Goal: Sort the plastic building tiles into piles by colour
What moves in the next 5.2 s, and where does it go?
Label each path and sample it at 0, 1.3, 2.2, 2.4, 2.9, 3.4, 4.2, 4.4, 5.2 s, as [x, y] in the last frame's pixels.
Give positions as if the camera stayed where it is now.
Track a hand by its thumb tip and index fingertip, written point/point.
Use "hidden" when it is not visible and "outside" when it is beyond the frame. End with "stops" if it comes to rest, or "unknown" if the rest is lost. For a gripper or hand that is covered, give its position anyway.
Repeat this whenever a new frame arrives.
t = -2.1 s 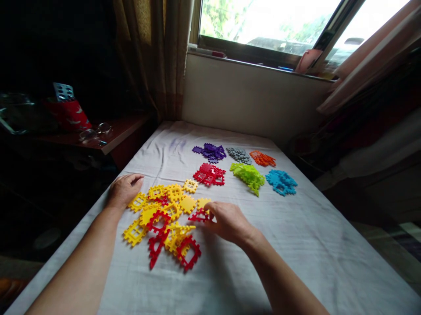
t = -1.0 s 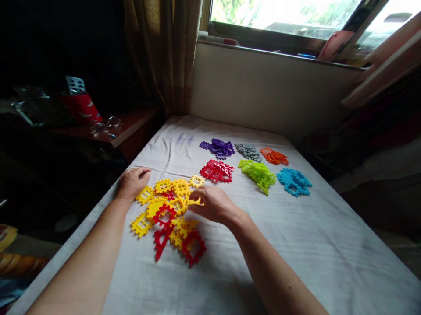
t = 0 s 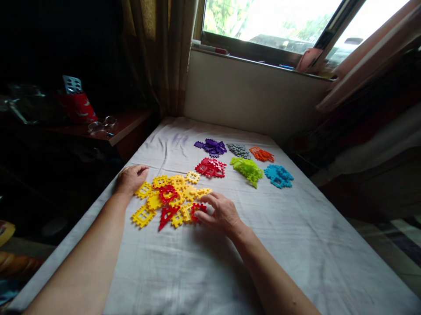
red square frame tile: [168, 194] [168, 194] [168, 196] [197, 170] [208, 170] hidden hidden hidden hidden
small red triangle tile: [166, 189] [166, 189] [166, 189] [166, 189] [166, 189] [166, 189] [161, 186] [175, 177] hidden
left hand: [147, 170]/[148, 169] [146, 170]/[148, 169] [146, 170]/[147, 169] [146, 170]/[147, 169] [147, 170]/[147, 169] [161, 179]/[158, 172] [154, 174]/[155, 171] [155, 175]/[156, 172] [160, 174]/[160, 169]
right hand: [196, 212]/[198, 203] [229, 171]/[225, 169] [167, 203]/[165, 189] [193, 174]/[196, 167] [208, 168]/[209, 165] [175, 185]/[175, 184] [171, 183]/[169, 186] [186, 174]/[183, 172] [189, 190]/[185, 190]

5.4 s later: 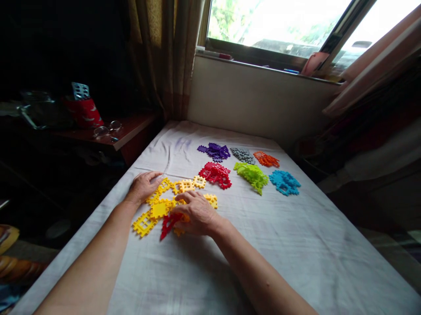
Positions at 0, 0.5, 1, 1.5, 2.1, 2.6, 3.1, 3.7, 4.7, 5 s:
long red triangle tile: [168, 224] [184, 195] [225, 173] hidden hidden hidden hidden hidden hidden hidden
pile of red tiles: [216, 175] [216, 175] [216, 175] [216, 175] [208, 167] [199, 163] [205, 166] stops
yellow tile: hidden hidden hidden hidden hidden hidden hidden [233, 209] [262, 203] hidden
yellow solid square tile: [210, 201] [210, 201] [210, 201] [210, 201] [210, 201] [210, 201] [210, 201] [210, 201] [222, 208] [255, 197]
yellow openwork tile: [164, 185] [165, 184] [164, 183] hidden hidden hidden hidden [186, 191] stops
left hand: [161, 179]/[162, 174] [163, 179]/[163, 178] [168, 182]/[168, 179] [170, 185]/[171, 183] [169, 183]/[171, 181] [169, 182]/[170, 181] [182, 182]/[181, 182] [156, 175]/[159, 176] [150, 177]/[154, 178] [150, 178]/[156, 179]
right hand: [174, 226]/[171, 216] [192, 194]/[191, 197] [228, 166]/[227, 167] [189, 187]/[190, 187] [205, 172]/[214, 162] [199, 164]/[206, 155] [202, 196]/[200, 192] [226, 217]/[225, 208] [226, 218]/[232, 210] [259, 203]/[265, 197]

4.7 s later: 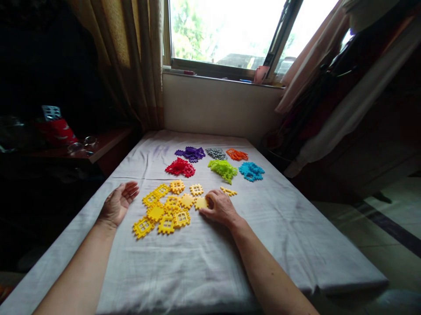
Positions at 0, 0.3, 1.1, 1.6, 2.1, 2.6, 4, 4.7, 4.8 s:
yellow solid square tile: [201, 203] [229, 189] [229, 193] [226, 197] hidden hidden hidden hidden hidden
yellow window tile: [196, 189] [196, 189] [196, 189] [196, 189] [196, 189] [206, 189] hidden hidden hidden
yellow solid square tile: [187, 201] [187, 201] [187, 201] [187, 201] [187, 201] [187, 201] [187, 201] [215, 185] [227, 185]
right hand: [200, 209]/[205, 202] [229, 192]/[234, 186] [226, 199]/[230, 186] [223, 200]/[222, 195] [204, 195]/[202, 185] [206, 193]/[208, 187] [210, 199]/[211, 197] [214, 191]/[217, 186] [226, 190]/[229, 187]

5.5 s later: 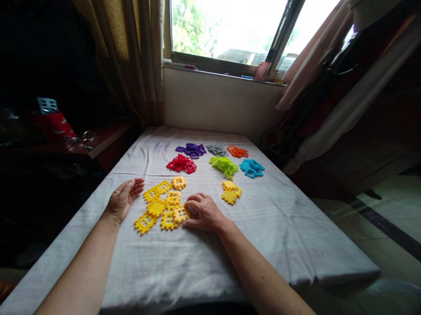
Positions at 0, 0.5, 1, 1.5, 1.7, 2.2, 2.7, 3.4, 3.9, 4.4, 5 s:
yellow window tile: [182, 214] [219, 187] hidden hidden hidden hidden hidden hidden hidden hidden hidden
yellow window tile: [169, 220] [169, 220] [169, 220] [166, 206] [164, 201] [164, 200] [163, 204] stops
yellow window tile: [179, 182] [179, 182] [179, 182] [179, 182] [181, 181] [198, 179] [241, 188] [238, 189] hidden hidden hidden
yellow openwork tile: [163, 186] [163, 186] [163, 186] [163, 186] [163, 186] [163, 186] [163, 186] [150, 176] [187, 179] [213, 182] [218, 188]
left hand: [135, 181]/[139, 181] [137, 181]/[140, 181] [141, 182]/[144, 182] [171, 212]/[168, 191] [169, 203]/[168, 189] [168, 205]/[170, 193] [142, 187]/[139, 180] [133, 181]/[130, 178] [164, 188]/[166, 186] [208, 183]/[209, 183] [190, 185]/[190, 182]
right hand: [183, 225]/[184, 209] [220, 186]/[219, 183] [207, 192]/[206, 189] [189, 200]/[186, 195] [185, 188]/[181, 177] [198, 184]/[200, 177] [238, 190]/[242, 188] [247, 186]/[246, 184] [234, 184]/[230, 182] [247, 183]/[244, 182] [246, 183]/[242, 181]

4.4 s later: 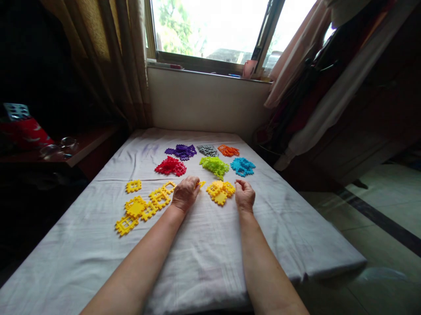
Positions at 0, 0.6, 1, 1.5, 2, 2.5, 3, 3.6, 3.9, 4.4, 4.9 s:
yellow window tile: [149, 210] [149, 210] [149, 210] [149, 210] [149, 210] [149, 210] [149, 210] hidden hidden hidden [165, 195]
yellow square frame tile: [169, 187] [173, 188] [180, 181] [211, 183] hidden hidden hidden hidden hidden hidden hidden
yellow square frame tile: [134, 186] [134, 186] [134, 186] [134, 186] [135, 184] [166, 180] hidden hidden hidden hidden hidden
yellow square frame tile: [160, 199] [160, 199] [160, 199] [160, 199] [160, 199] [160, 199] [160, 199] [162, 198] [180, 196] [214, 187] hidden
left hand: [197, 185]/[199, 185] [178, 188]/[179, 186] [182, 185]/[179, 179] [212, 182]/[209, 176] [140, 186]/[130, 181] [165, 185]/[166, 168] [209, 195]/[208, 173] [163, 203]/[158, 193] [181, 201]/[178, 186] [188, 201]/[183, 184] [169, 199]/[165, 190]

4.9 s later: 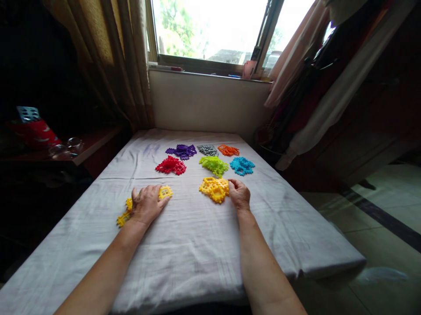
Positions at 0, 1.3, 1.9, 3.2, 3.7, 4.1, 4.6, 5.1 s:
yellow window tile: [164, 192] [220, 184] stops
yellow solid square tile: hidden [147, 189] [156, 182] [203, 189] hidden hidden hidden hidden
yellow rectangular slotted tile: [124, 219] hidden hidden [141, 203] [202, 184] [207, 183] [207, 183] hidden
yellow arched window tile: hidden [156, 197] [156, 197] [156, 197] [156, 197] [156, 197] [158, 197] [197, 192]
left hand: [168, 196]/[165, 188] [158, 200]/[152, 186] [156, 186]/[157, 186] [142, 207]/[136, 200] [204, 190]/[198, 181] [200, 185]/[196, 179] [162, 202]/[158, 194] [199, 201]/[196, 185]
right hand: [230, 182]/[227, 181] [231, 183]/[228, 182] [232, 182]/[229, 181] [231, 182]/[228, 181] [232, 182]/[228, 181] [233, 181]/[229, 180] [231, 183]/[227, 181] [202, 190]/[201, 186]

